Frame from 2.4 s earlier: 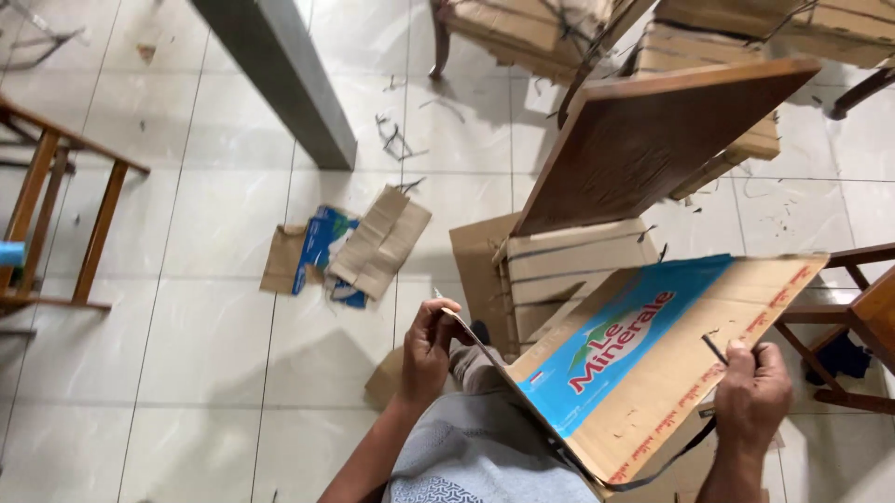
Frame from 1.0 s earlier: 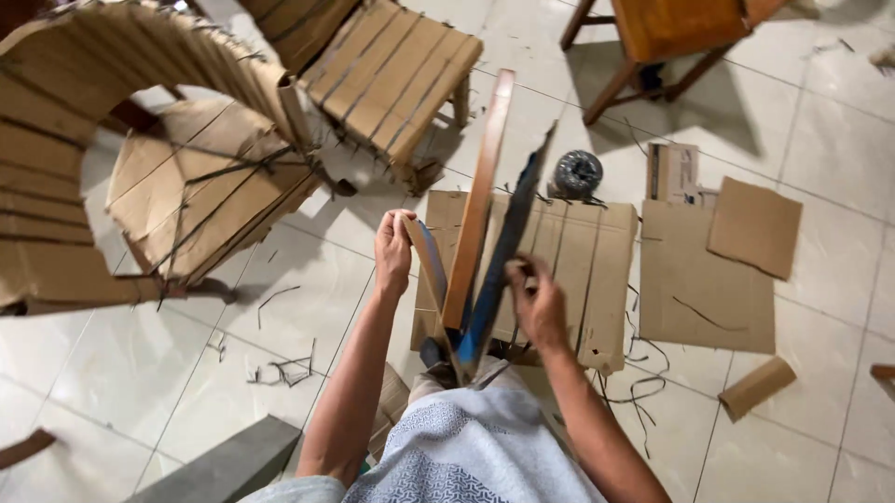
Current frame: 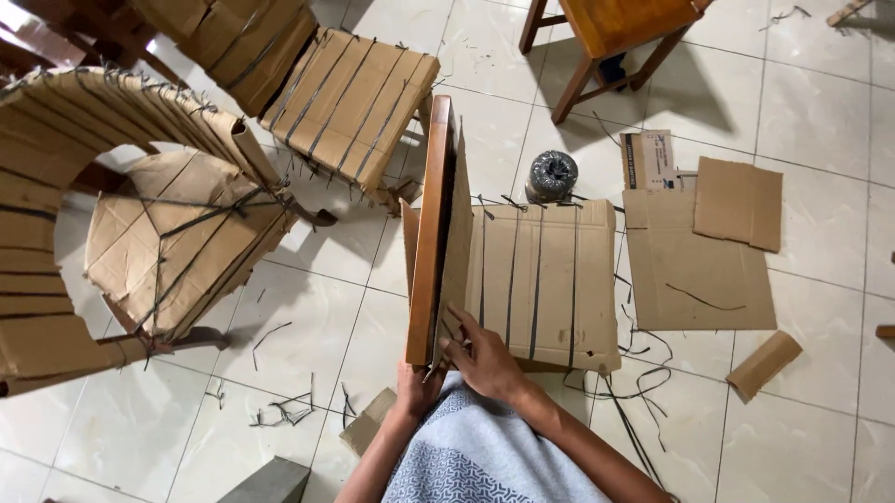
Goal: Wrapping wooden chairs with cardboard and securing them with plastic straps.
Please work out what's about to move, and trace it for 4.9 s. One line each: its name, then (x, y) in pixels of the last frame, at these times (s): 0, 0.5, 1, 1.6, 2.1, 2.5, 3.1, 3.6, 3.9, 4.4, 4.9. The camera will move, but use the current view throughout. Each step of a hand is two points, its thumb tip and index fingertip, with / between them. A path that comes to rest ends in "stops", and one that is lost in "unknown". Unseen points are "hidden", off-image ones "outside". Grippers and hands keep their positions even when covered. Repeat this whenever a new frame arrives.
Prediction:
folded Le Minerale cardboard sheet with blue print: (450, 258) (452, 255) (440, 247) (467, 251) (472, 250) (469, 255) (473, 264) (473, 271) (472, 270) (472, 273) (424, 297)
left hand: (446, 354)/(447, 339) (443, 363)/(438, 303) (451, 372)/(437, 295) (466, 374)/(444, 306) (459, 373)/(454, 316) (456, 371)/(462, 321) (470, 369)/(469, 320) (471, 371)/(471, 336) (467, 367)/(465, 316) (463, 367)/(459, 308) (448, 369)/(443, 322)
right hand: (444, 343)/(450, 302) (456, 335)/(461, 297) (455, 329)/(450, 288) (463, 322)/(457, 287) (468, 332)/(461, 305) (471, 339)/(462, 314) (469, 387)/(480, 334) (472, 379)/(479, 332) (468, 380)/(476, 334) (470, 378)/(474, 350) (493, 381)/(492, 382)

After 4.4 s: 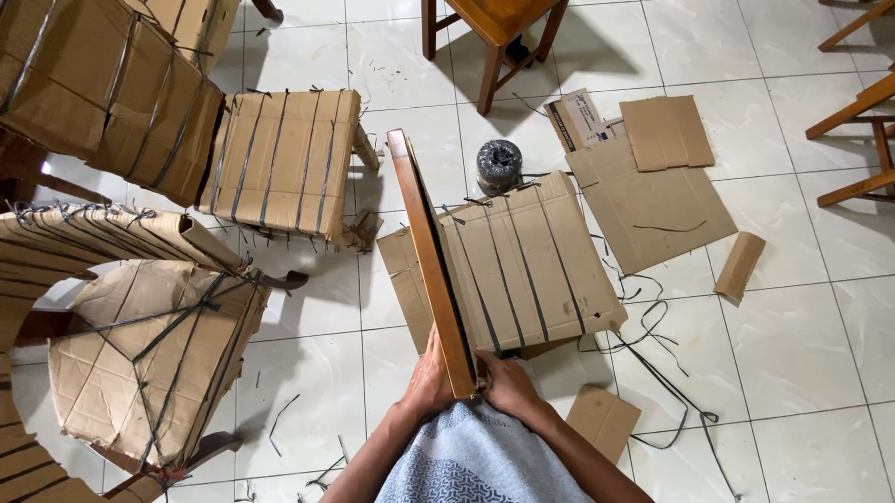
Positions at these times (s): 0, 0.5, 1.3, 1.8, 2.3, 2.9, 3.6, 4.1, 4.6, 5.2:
folded Le Minerale cardboard sheet with blue print: (452, 279) (412, 318) (424, 345) stops
black plastic strap with metal needle: hidden hidden hidden (508, 383) (512, 401) outside outside outside (815, 425) outside
left hand: (469, 372)/(447, 316) (455, 379)/(435, 335) (439, 392)/(422, 370) (417, 410)/(403, 401) (426, 421)/(410, 403) (479, 422)/(469, 407) (543, 389)/(529, 385) (626, 330)/(623, 321) (635, 315)/(623, 308) (722, 277)/(704, 278)
right hand: (479, 380)/(473, 352) (501, 375)/(501, 376) (561, 420)/(565, 450) (562, 442)/(559, 455) (580, 477)/(573, 490) outside outside (735, 489)/(698, 487) (796, 434)/(774, 440) outside

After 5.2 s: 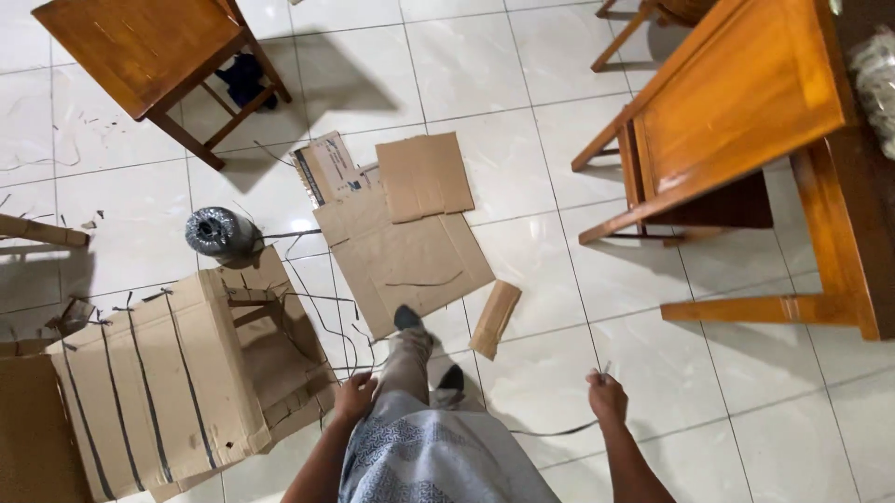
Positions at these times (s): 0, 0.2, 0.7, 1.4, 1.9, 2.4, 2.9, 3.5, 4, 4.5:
plain square brown cardboard piece: (424, 177) (424, 177) (424, 177) (424, 177) (424, 176) (414, 185) (388, 221) (368, 246) (371, 217) (334, 233)
black plastic strap with metal needle: (566, 430) (531, 382) (512, 343) (466, 255) (444, 255) (433, 253) (431, 219) (407, 219) (385, 179) (397, 199)
left hand: (375, 380)/(371, 376) (379, 381)/(378, 382) (383, 295)/(380, 295) (380, 280)/(372, 285) (366, 252)/(354, 251) (363, 245)/(355, 248) (382, 274)/(361, 269) (374, 305)/(335, 309) (410, 276)/(390, 269) (429, 288)/(412, 307)
right hand: (593, 372)/(591, 384) (548, 335)/(544, 345) (506, 305)/(513, 322) (460, 214)/(457, 234) (444, 206)/(445, 214) (434, 214)/(435, 218) (418, 228)/(420, 233) (401, 236)/(408, 241) (390, 199)/(397, 198) (350, 200)/(357, 199)

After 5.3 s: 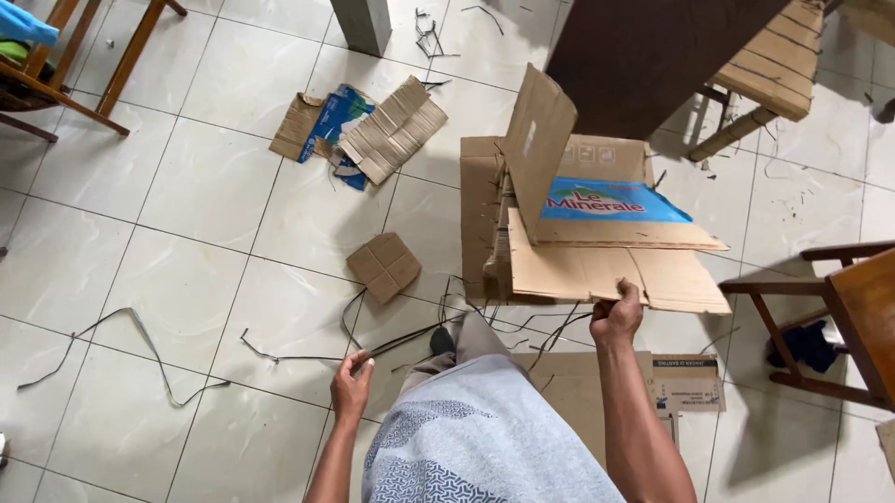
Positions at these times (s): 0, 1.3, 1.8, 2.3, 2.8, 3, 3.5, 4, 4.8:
folded Le Minerale cardboard sheet with blue print: (573, 189) (573, 45) (560, 64) outside outside outside outside outside outside
plain square brown cardboard piece: (615, 272) (537, 120) (501, 105) (499, 112) (547, 55) (543, 15) (539, 3) (541, 23) (557, 26)
black plastic strap with metal needle: (559, 330) (489, 177) (429, 143) (427, 152) (462, 113) (529, 54) (535, 31) (544, 53) (556, 63)
left hand: (371, 363)/(366, 353) (489, 29)/outside (504, 37)/(497, 36) outside outside outside outside outside outside
right hand: (626, 280)/(626, 282) (543, 146)/(540, 160) (493, 143)/(498, 159) (488, 157)/(485, 174) (526, 81)/(517, 92) (529, 39)/(517, 44) (540, 19)/(528, 23) (539, 36)/(534, 46) (553, 45)/(546, 56)

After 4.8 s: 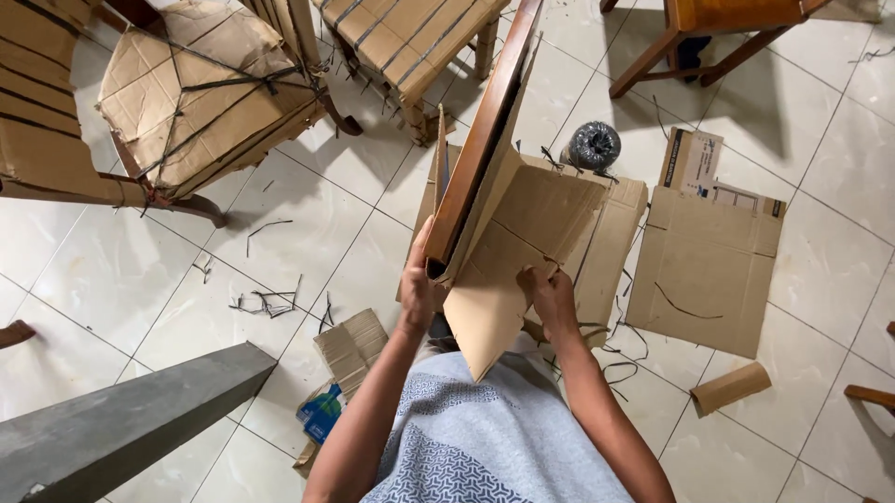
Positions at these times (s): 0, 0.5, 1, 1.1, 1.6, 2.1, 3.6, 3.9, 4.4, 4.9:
folded Le Minerale cardboard sheet with blue print: (482, 196) (481, 198) (444, 217) (438, 210) (473, 194) (473, 146) (455, 97) outside stops
plain square brown cardboard piece: (520, 258) (522, 264) (498, 233) (503, 221) (513, 223) (596, 232) (689, 297) (591, 218) (626, 257) (574, 152)
black plastic strap with metal needle: (551, 268) (553, 272) (513, 266) (514, 274) hidden hidden hidden hidden hidden (563, 382)
left hand: (414, 271)/(433, 216) (438, 216)/(438, 211) (371, 218)/(377, 238) (352, 211)/(358, 244) (433, 201)/(450, 199) (408, 213)/(436, 188) (406, 88)/(461, 77) (426, 146)/(474, 120) (449, 188)/(512, 146) (357, 218)/(393, 177)
right hand: (535, 267)/(527, 270) (529, 273)/(523, 281) (493, 259)/(500, 284) (488, 263)/(502, 298) (505, 246)/(508, 277) (655, 251)/(631, 254) (799, 374)/(799, 356) (760, 339)/(738, 307) (771, 408)/(791, 393) (707, 307)/(668, 296)

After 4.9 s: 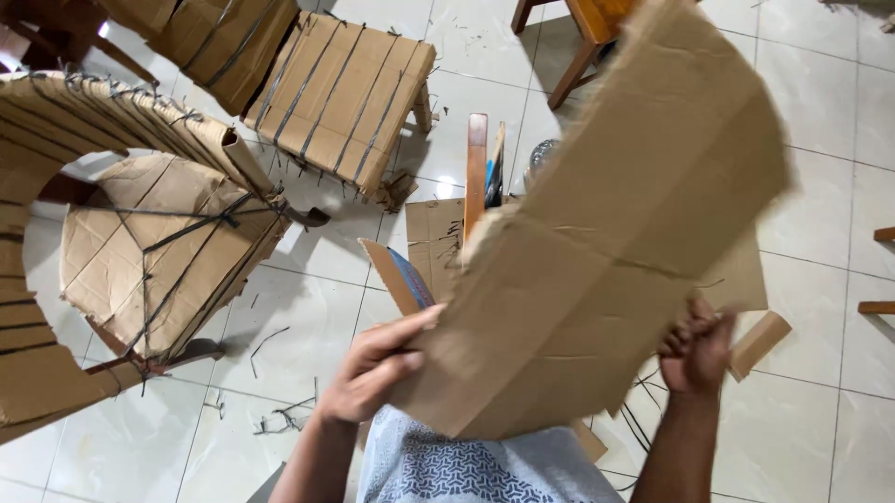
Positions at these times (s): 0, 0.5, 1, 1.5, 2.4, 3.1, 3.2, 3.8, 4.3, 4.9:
folded Le Minerale cardboard sheet with blue print: (406, 279) (406, 279) (454, 277) (495, 275) (482, 317) (488, 324) (489, 324) (490, 312) (491, 311) (494, 290)
plain square brown cardboard piece: (601, 245) (372, 256) (441, 253) (412, 256) (454, 222) (475, 213) stops
left hand: (418, 364)/(440, 317) (264, 360)/(248, 314) (344, 307)/(346, 289) (370, 316)/(386, 312) (466, 373)/(428, 331) (487, 369)/(461, 291) (488, 368)/(458, 289) (484, 355)/(461, 291) (491, 358)/(465, 282) (448, 346)/(447, 278)
right hand: (741, 309)/(700, 308) (541, 257)/(516, 269) (521, 285)/(494, 267) (516, 279)/(490, 263) (462, 269)/(482, 229) (474, 279)/(485, 249) (480, 282)/(488, 252) (480, 288)/(485, 253) (490, 283)/(489, 248) (576, 270)/(547, 239)

